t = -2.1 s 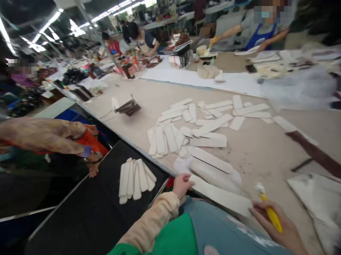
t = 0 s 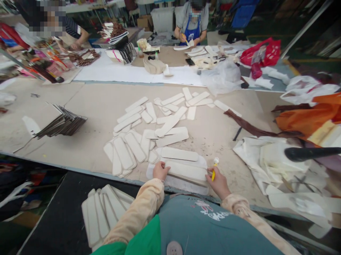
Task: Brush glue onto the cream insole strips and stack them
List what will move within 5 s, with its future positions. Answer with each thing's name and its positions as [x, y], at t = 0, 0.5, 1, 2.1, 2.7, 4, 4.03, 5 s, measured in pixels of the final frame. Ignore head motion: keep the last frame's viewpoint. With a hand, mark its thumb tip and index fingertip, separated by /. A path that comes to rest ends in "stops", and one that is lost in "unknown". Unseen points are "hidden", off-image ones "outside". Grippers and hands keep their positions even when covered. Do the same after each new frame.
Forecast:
yellow-handled glue brush: [214, 171] [215, 171] [217, 171] [219, 169] [218, 172] [211, 176] [211, 176] [199, 170]
cream insole strip: [186, 171] [182, 167] [190, 168] [183, 161] [179, 163] [177, 169] [177, 169] [170, 167]
left hand: [168, 167]/[164, 165] [179, 168]/[176, 164] [173, 153]/[172, 146] [174, 148]/[174, 144] [168, 150]/[168, 144] [152, 148]/[150, 144] [151, 148]/[150, 144] [155, 154]/[156, 151]

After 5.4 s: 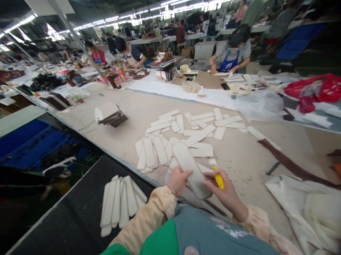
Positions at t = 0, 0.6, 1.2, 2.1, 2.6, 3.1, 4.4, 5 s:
yellow-handled glue brush: [217, 177] [213, 171] [220, 163] [250, 201] [239, 208] [248, 206] [222, 195] [267, 215]
cream insole strip: [192, 171] [195, 175] [198, 175] [176, 126] stops
stack of tan insole strips: [197, 192] [197, 192] [197, 192] [197, 192] [206, 192] [216, 194] [227, 197] [227, 197]
left hand: [194, 171]/[193, 167] [198, 176]/[196, 170] [198, 176]/[201, 174] [180, 129]/[176, 127] [184, 173]/[182, 171] [193, 179]/[193, 183] [202, 197]/[202, 181] [202, 196]/[202, 181]
right hand: [205, 183]/[213, 178] [201, 172]/[208, 171] [208, 162]/[214, 163] [235, 198]/[244, 199] [227, 215]/[232, 207] [242, 214]/[240, 205] [220, 194]/[217, 194] [261, 211]/[259, 210]

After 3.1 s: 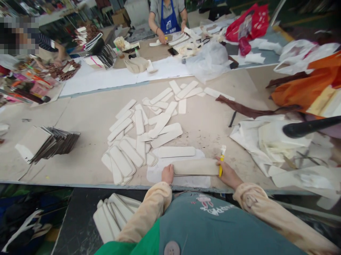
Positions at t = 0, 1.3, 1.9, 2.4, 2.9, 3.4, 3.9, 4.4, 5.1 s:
yellow-handled glue brush: [221, 163] [197, 169] [234, 166] [205, 174] [212, 173] [243, 171] [224, 177] [239, 172] [238, 168]
cream insole strip: [174, 152] [174, 152] [174, 152] [174, 152] [174, 152] [174, 152] [174, 152] [177, 153] [184, 148]
stack of tan insole strips: [196, 167] [204, 170] stops
left hand: [171, 165]/[174, 168] [184, 177]/[180, 163] [184, 176]/[180, 163] [186, 178]/[180, 163] [184, 176]/[180, 163] [184, 175]/[181, 163] [186, 178]/[180, 163] [171, 160]/[172, 155] [171, 154]/[174, 154]
right hand: [219, 172]/[216, 165] [194, 170]/[193, 170] [229, 165]/[228, 165] [202, 173]/[200, 172] [209, 173]/[207, 172] [239, 169]/[236, 168] [223, 178]/[218, 174] [233, 175]/[231, 167] [230, 172]/[231, 166]

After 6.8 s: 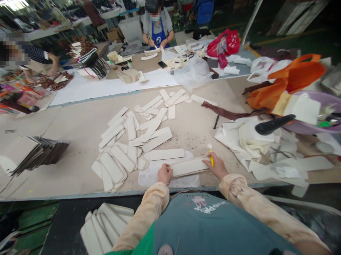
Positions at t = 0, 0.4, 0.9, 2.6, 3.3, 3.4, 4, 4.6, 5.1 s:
yellow-handled glue brush: [212, 157] [212, 156] [191, 170] hidden [246, 177] [246, 178] [229, 173] [228, 173] [232, 170]
cream insole strip: [190, 167] [189, 167] [189, 167] hidden [210, 162] [212, 166] [184, 159] [183, 162] [188, 163]
right hand: [205, 160]/[207, 158] [208, 158]/[208, 158] [188, 178]/[188, 172] unknown

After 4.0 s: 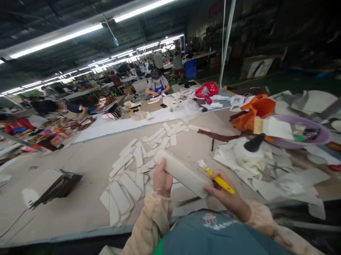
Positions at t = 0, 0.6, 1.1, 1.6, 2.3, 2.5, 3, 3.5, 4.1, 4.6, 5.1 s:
yellow-handled glue brush: [218, 180] [219, 181] [222, 178] [219, 176] [215, 176] [214, 173] [202, 170] [192, 171] [186, 168] [179, 147] [206, 171]
cream insole strip: [184, 174] [184, 176] [189, 176] [184, 177] [183, 179] [185, 179] [178, 184] [174, 189] [172, 186] [154, 157] [138, 159]
left hand: [165, 158]/[164, 155] [165, 163]/[162, 159] [164, 161]/[162, 158] [160, 165]/[158, 163] [158, 168]/[157, 167] [157, 172]/[157, 172] [153, 184]/[154, 183] [148, 193]/[149, 193] [148, 189]/[150, 191] [134, 158]/[137, 160] [137, 169]/[135, 169]
right hand: [206, 186]/[213, 178] [210, 183]/[214, 180] [212, 180]/[216, 176] [209, 177]/[214, 175] [205, 178]/[210, 176] [205, 175]/[210, 172] [196, 173]/[200, 171] [187, 175]/[190, 173] [181, 173]/[184, 171] [174, 151]/[178, 149] [202, 172]/[203, 171]

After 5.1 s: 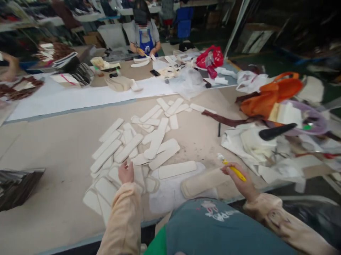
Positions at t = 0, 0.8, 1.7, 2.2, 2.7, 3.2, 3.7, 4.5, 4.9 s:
yellow-handled glue brush: [233, 169] [231, 190] [227, 182] [234, 186] [215, 191] [246, 182] [248, 182] [230, 185] [214, 188]
left hand: [134, 163]/[131, 162] [197, 198]/[191, 180] [195, 196]/[190, 181] [196, 198]/[189, 180] [195, 198]/[190, 181] [195, 196]/[191, 181] [195, 196]/[190, 180] [195, 198]/[191, 181] [197, 199]/[190, 182]
right hand: [228, 170]/[226, 168] [229, 189]/[223, 191] [224, 183]/[220, 182] [230, 186]/[225, 185] [213, 193]/[210, 194] [242, 183]/[237, 181] [244, 183]/[239, 180] [231, 187]/[225, 185] [211, 190]/[206, 189]

